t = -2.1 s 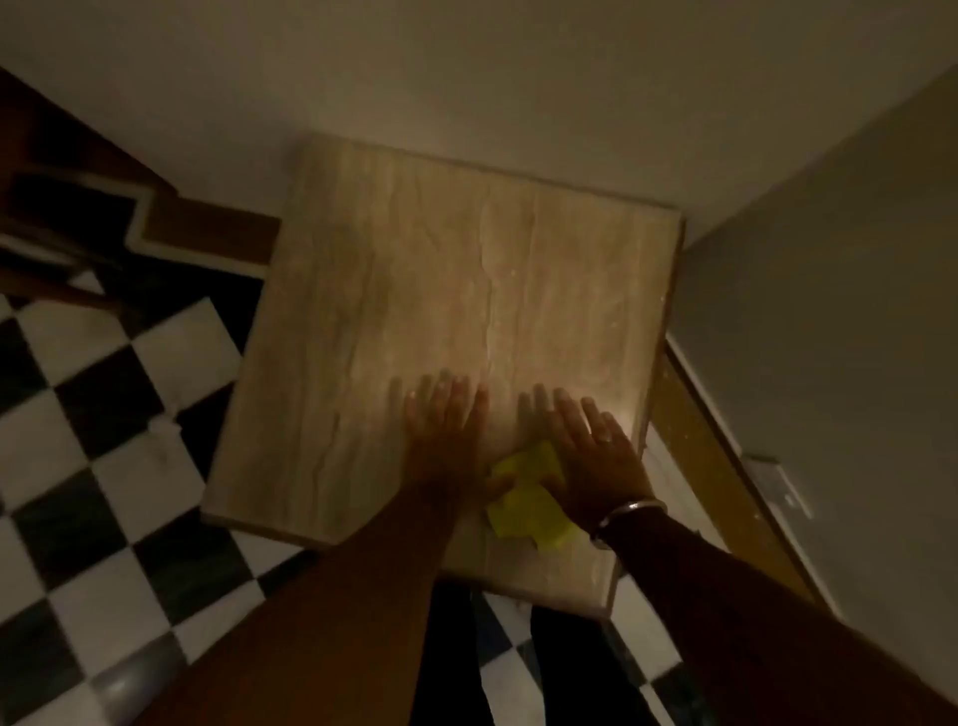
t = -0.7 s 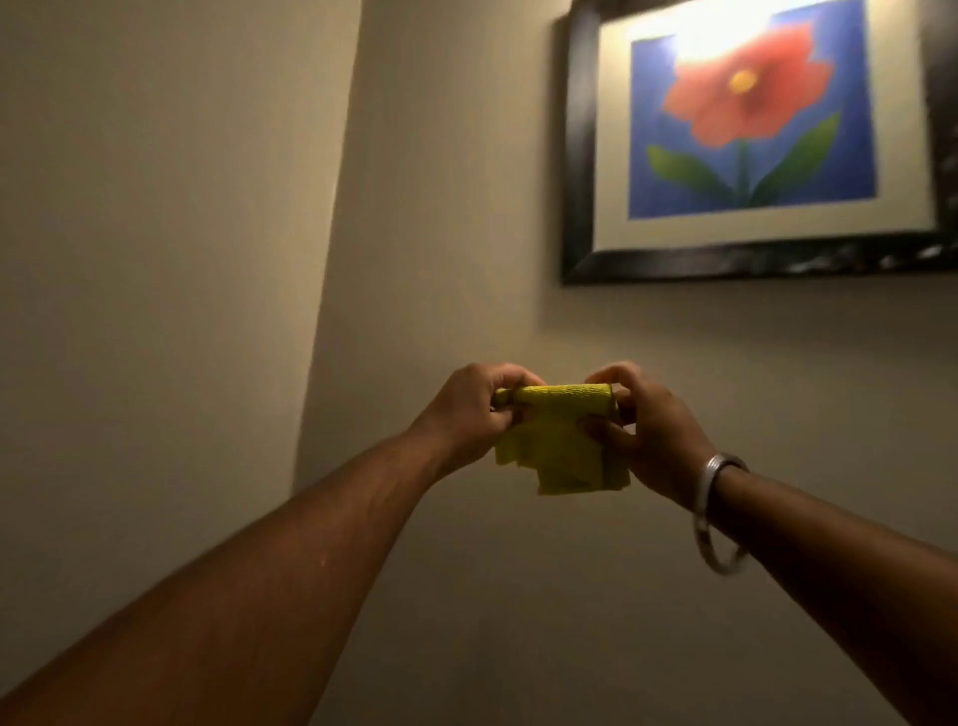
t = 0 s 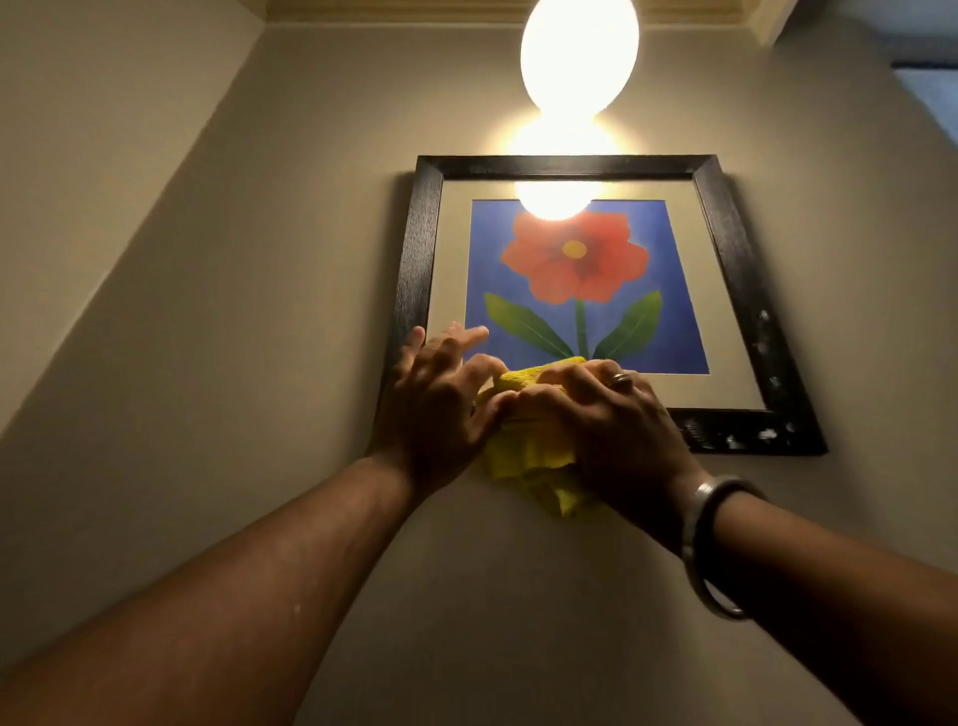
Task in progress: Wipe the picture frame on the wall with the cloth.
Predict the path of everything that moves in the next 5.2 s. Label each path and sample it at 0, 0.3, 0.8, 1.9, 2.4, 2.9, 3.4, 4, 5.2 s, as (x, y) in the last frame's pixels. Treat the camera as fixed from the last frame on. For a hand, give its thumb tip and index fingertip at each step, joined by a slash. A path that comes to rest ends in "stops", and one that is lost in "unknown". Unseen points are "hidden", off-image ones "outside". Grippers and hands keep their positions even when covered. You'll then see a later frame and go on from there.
yellow cloth: (536, 437) (511, 418) (641, 427) (757, 434) (737, 423) (714, 305) (730, 252) (718, 288) (778, 424)
left hand: (500, 392)/(491, 364) (463, 372)/(442, 306) (480, 399)/(468, 318) (489, 406)/(479, 332) stops
right hand: (548, 445)/(530, 395) (487, 449)/(519, 388) (580, 454)/(592, 392) (763, 487)/(750, 402) (735, 480)/(732, 392) (720, 326)/(733, 271) (728, 262)/(733, 220) (725, 272)/(711, 236) (761, 449)/(768, 403)

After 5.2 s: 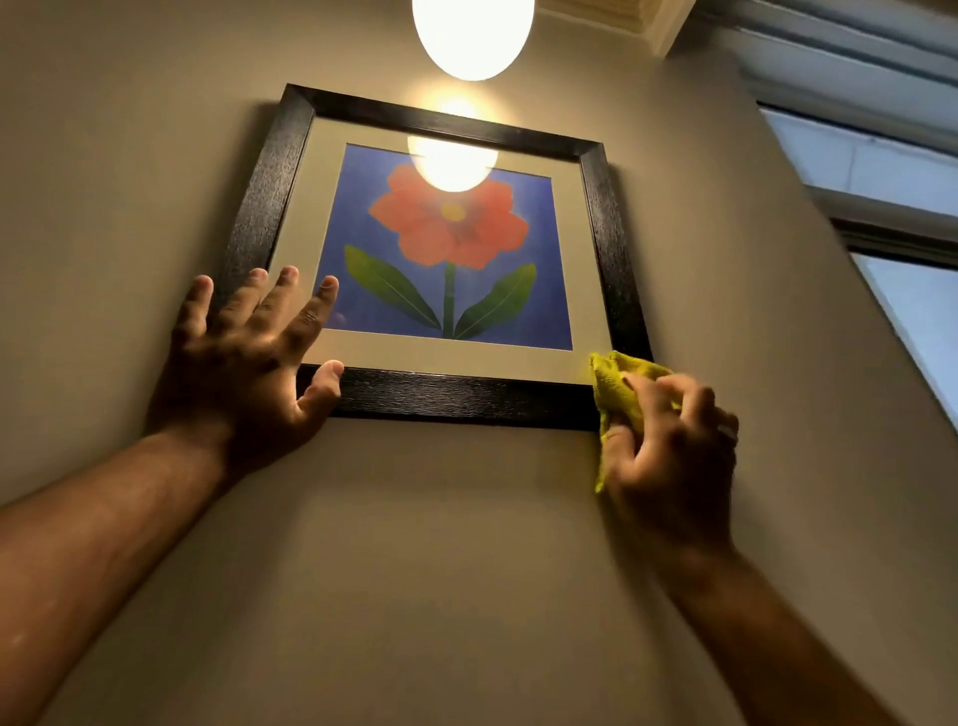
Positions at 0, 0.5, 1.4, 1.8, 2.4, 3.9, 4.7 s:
yellow cloth: (626, 397) (610, 413) (494, 387) (520, 410) (582, 256) (493, 380) (558, 367)
right hand: (608, 421)/(621, 378) (570, 437)/(597, 375) (458, 438)/(448, 371) (544, 454)/(531, 394) (595, 288)/(590, 249) (494, 431)/(492, 356) (556, 382)/(560, 340)

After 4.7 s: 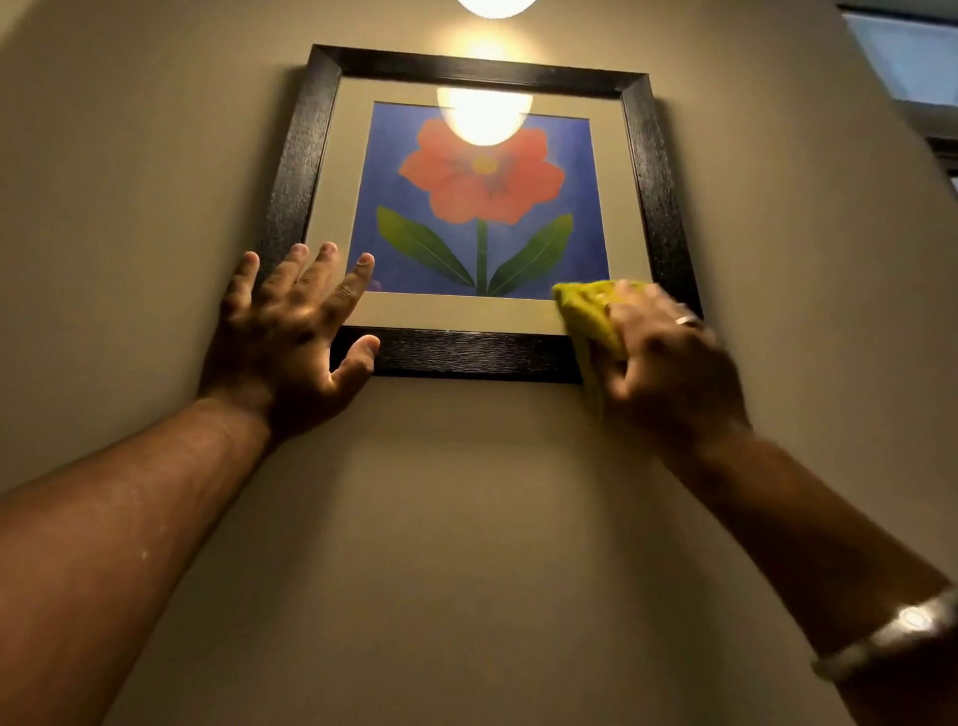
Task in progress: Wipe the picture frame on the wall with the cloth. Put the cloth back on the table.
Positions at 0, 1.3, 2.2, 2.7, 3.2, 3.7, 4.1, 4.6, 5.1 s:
yellow cloth: (596, 322) (671, 342) (376, 340) (398, 343) (610, 162) (572, 397) outside hidden hidden
left hand: (371, 340)/(362, 258) (368, 341)/(365, 255) (305, 354)/(288, 268) (300, 357)/(268, 274) (285, 365)/(264, 282) (287, 388)/(293, 293) unknown
right hand: (594, 337)/(598, 293) (669, 340)/(659, 279) (374, 391)/(382, 309) (428, 384)/(425, 314) (607, 182)/(623, 135) (573, 451)/(545, 385) unknown

